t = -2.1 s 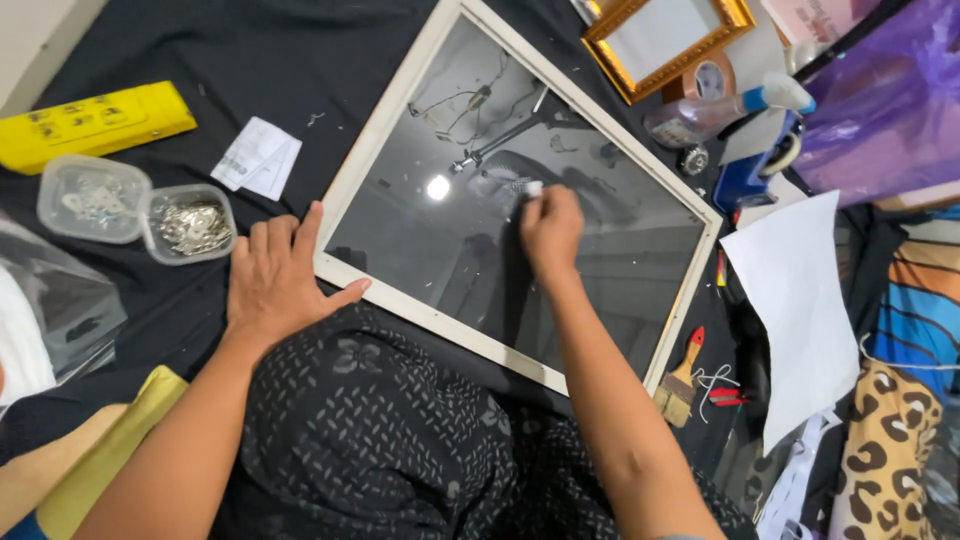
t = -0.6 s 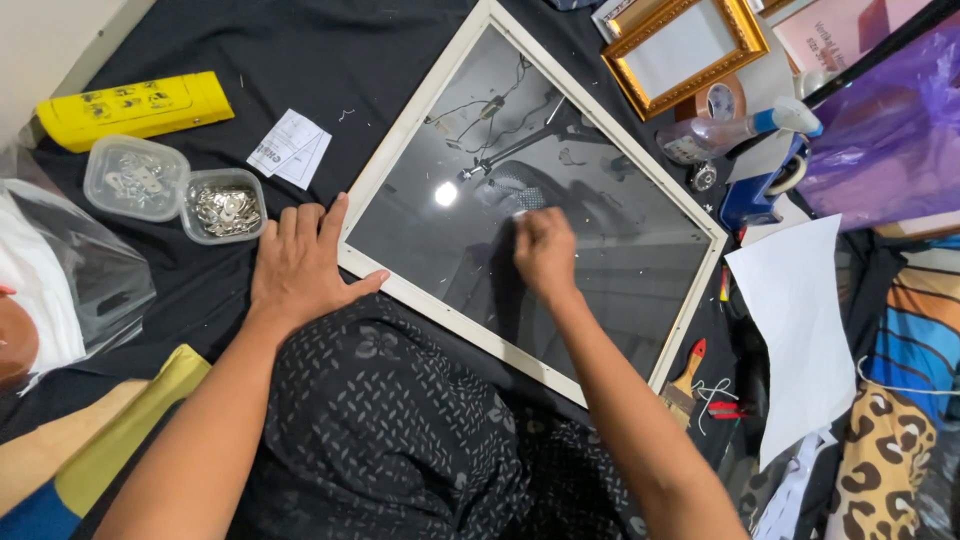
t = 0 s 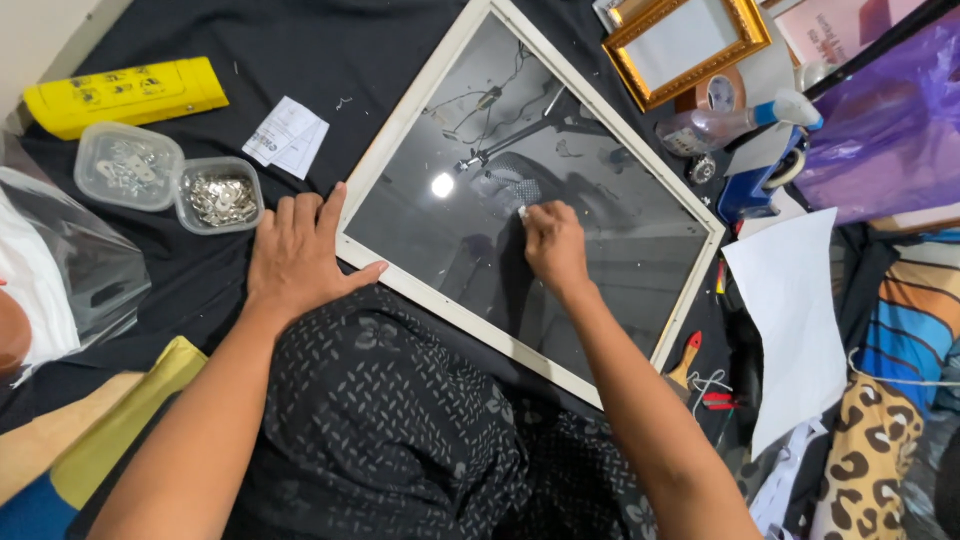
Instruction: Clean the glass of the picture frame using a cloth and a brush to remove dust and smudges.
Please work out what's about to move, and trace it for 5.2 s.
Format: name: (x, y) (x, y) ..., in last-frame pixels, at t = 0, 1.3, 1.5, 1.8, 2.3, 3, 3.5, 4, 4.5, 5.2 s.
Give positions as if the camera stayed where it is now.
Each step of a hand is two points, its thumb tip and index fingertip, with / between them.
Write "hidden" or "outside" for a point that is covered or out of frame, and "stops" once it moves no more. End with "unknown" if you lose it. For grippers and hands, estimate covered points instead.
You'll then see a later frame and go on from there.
small white cloth wad: (523, 213) (452, 211) (475, 125) (491, 19) (366, 221) (536, 280) (529, 306) (530, 266) (500, 232) (552, 239)
left hand: (390, 267)/(339, 186) (389, 268)/(339, 186) (386, 266)/(338, 185) (385, 266)/(339, 183) (372, 277)/(340, 191) (401, 273)/(355, 187) (395, 276)/(344, 191) (396, 274)/(351, 188) (382, 269)/(336, 187) (381, 273)/(344, 186)
right hand: (527, 220)/(526, 220) (464, 220)/(458, 220) (483, 135)/(477, 134) (496, 28)/(495, 28) (379, 243)/(369, 230) (527, 296)/(530, 296) (524, 337)/(534, 326) (520, 284)/(532, 285) (503, 259)/(504, 254) (367, 184)/(373, 183)

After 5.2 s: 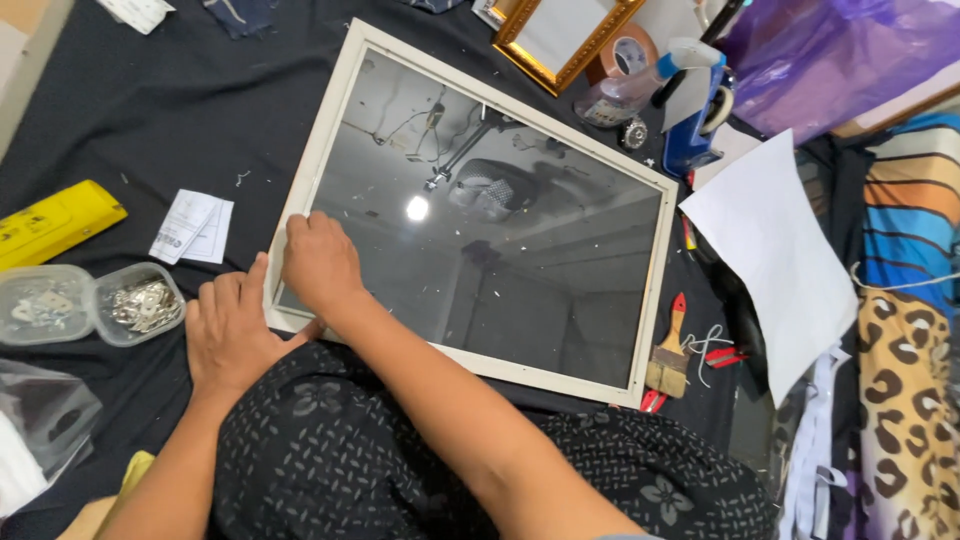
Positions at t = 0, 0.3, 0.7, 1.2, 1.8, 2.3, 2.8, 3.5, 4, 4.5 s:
small white cloth wad: (496, 244) (521, 241) (577, 245) (414, 198) (469, 176) (540, 190) (415, 142) (640, 206) (601, 175) (398, 84)
left hand: (326, 325)/(263, 255) (329, 324)/(262, 259) (332, 321)/(264, 257) (331, 327)/(265, 261) (323, 324)/(257, 257) (317, 326)/(253, 262) (320, 329)/(255, 264) (312, 323)/(246, 264) (321, 320)/(257, 251) (327, 327)/(263, 254)
right hand: (294, 244)/(300, 241) (518, 261)/(522, 255) (581, 252)/(585, 250) (423, 209)/(421, 210) (468, 198)/(467, 186) (540, 210)/(545, 212) (431, 156)/(429, 146) (642, 213)/(647, 216) (612, 177)/(609, 179) (407, 83)/(406, 80)

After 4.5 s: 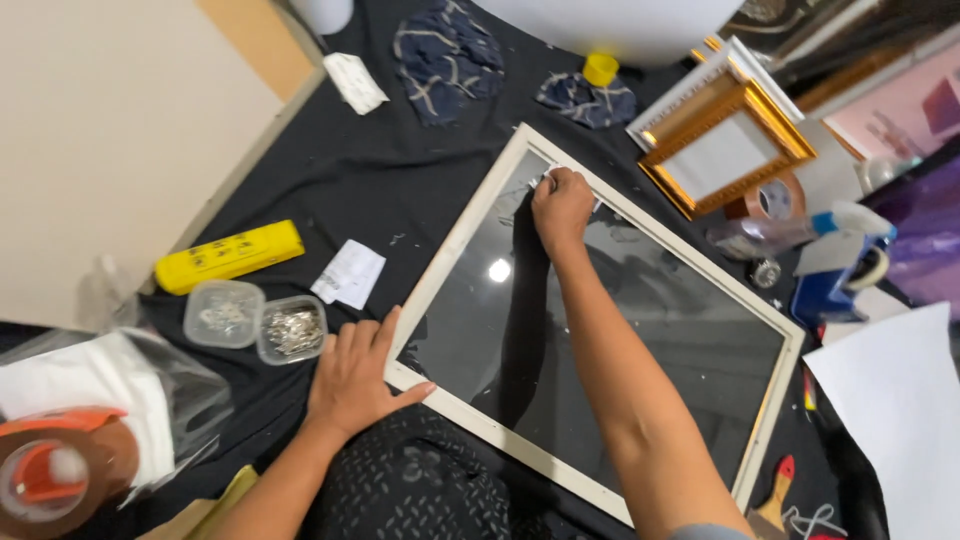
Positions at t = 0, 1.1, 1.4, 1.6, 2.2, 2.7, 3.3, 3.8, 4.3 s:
small white cloth wad: (543, 180) (612, 391) (444, 329) (460, 337) (626, 491) (551, 392) (472, 288) (538, 165) (532, 163)
right hand: (552, 181)/(551, 178) (613, 402)/(611, 402) (440, 343)/(441, 336) (464, 343)/(463, 329) (626, 502)/(623, 481) (443, 380)/(419, 357) (476, 299)/(478, 282) (547, 164)/(548, 157) (540, 159)/(537, 154)

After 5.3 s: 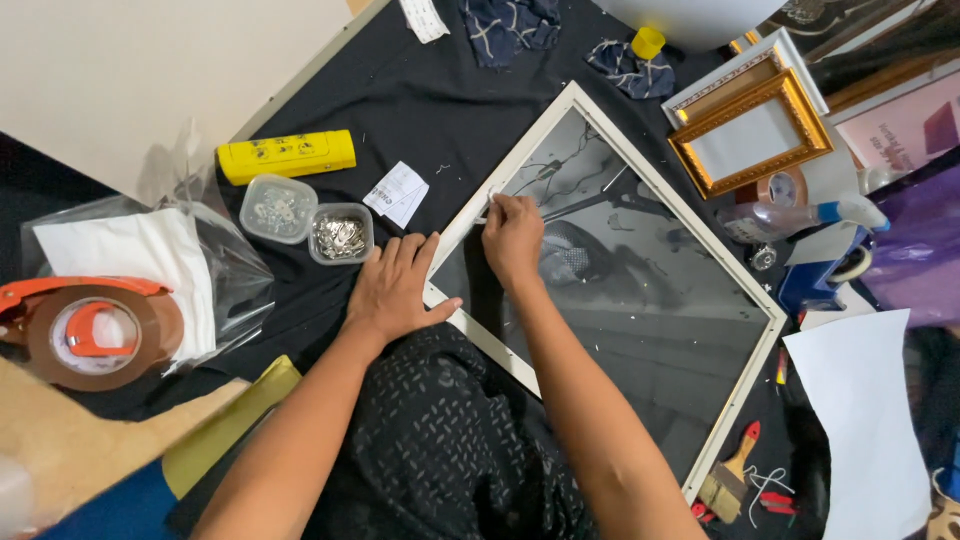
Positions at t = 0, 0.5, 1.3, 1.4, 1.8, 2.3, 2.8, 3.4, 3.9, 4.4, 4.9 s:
small white cloth wad: (490, 201) (450, 272) (550, 338) (552, 354) (624, 397) (629, 411) (602, 394) (554, 353) (573, 303) (735, 330) (716, 292)
left hand: (461, 305)/(435, 234) (448, 312)/(437, 235) (475, 330)/(447, 244) (476, 331)/(453, 245) (471, 322)/(441, 241) (461, 315)/(432, 233) (455, 318)/(429, 237) (466, 315)/(431, 235) (457, 317)/(420, 234) (455, 313)/(419, 231) (437, 316)/(406, 234)
right hand: (498, 205)/(495, 200) (455, 265)/(448, 257) (552, 347)/(545, 340) (557, 367)/(550, 349) (628, 412)/(615, 401) (616, 429)/(614, 421) (587, 411)/(587, 391) (535, 370)/(539, 353) (547, 339)/(547, 335) (718, 337)/(709, 334) (696, 316)/(686, 301)

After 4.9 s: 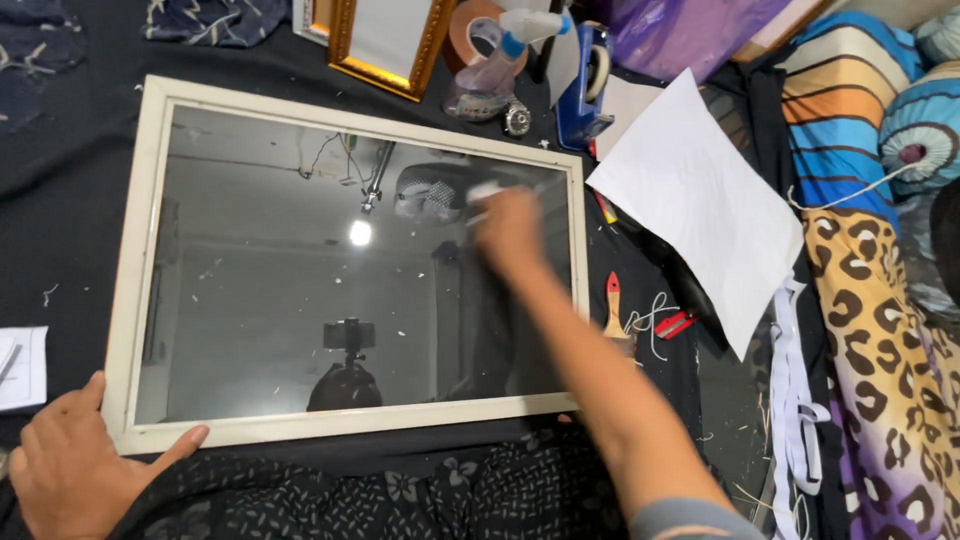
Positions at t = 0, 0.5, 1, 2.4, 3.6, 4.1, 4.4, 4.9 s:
small white cloth wad: (482, 195) (320, 384) (561, 457) (112, 400) (25, 413) stops
paintbrush with red-tipped handle: (615, 326) (615, 326) (615, 326) (615, 326) (567, 360) (483, 390) (500, 363) (357, 422)
left hand: (203, 433)/(90, 382) (198, 436)/(89, 385) (92, 459)/(50, 423) (104, 410)/(104, 386) (254, 372)/(204, 325) (245, 371)/(196, 326) (232, 359)/(170, 322) (97, 427)/(29, 381)
right hand: (490, 225)/(475, 215) (328, 379)/(319, 380) (588, 449)/(559, 432) (621, 297)/(619, 291) (563, 372)/(578, 364) (481, 397)/(494, 396) (499, 376)/(512, 367) (344, 425)/(361, 444)

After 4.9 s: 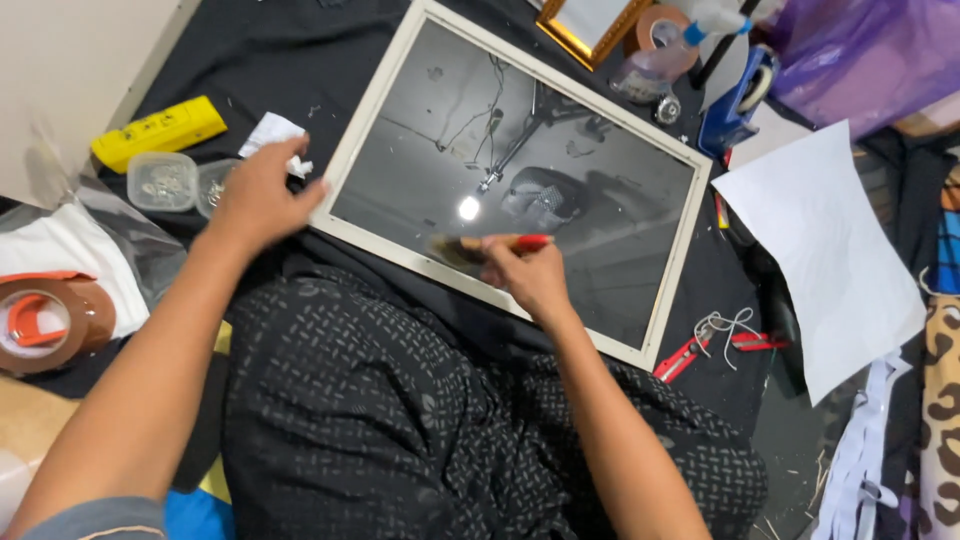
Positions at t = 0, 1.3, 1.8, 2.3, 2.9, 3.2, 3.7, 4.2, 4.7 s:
paintbrush with red-tipped handle: (483, 251) (355, 105) (429, 6) (460, 25) (666, 152) (703, 177) (653, 311) (362, 170) (552, 224)
left hand: (326, 185)/(303, 140) (350, 245)/(306, 186) (353, 245)/(309, 188) (354, 248)/(310, 188) (351, 246)/(309, 184) stops
right hand: (477, 244)/(479, 269) (382, 104)/(392, 121) (452, 9)/(451, 20) (477, 26)/(472, 28) (680, 151)/(672, 157) (699, 180)/(692, 181) (653, 318)/(649, 317) (374, 177)/(372, 168) (567, 222)/(564, 225)

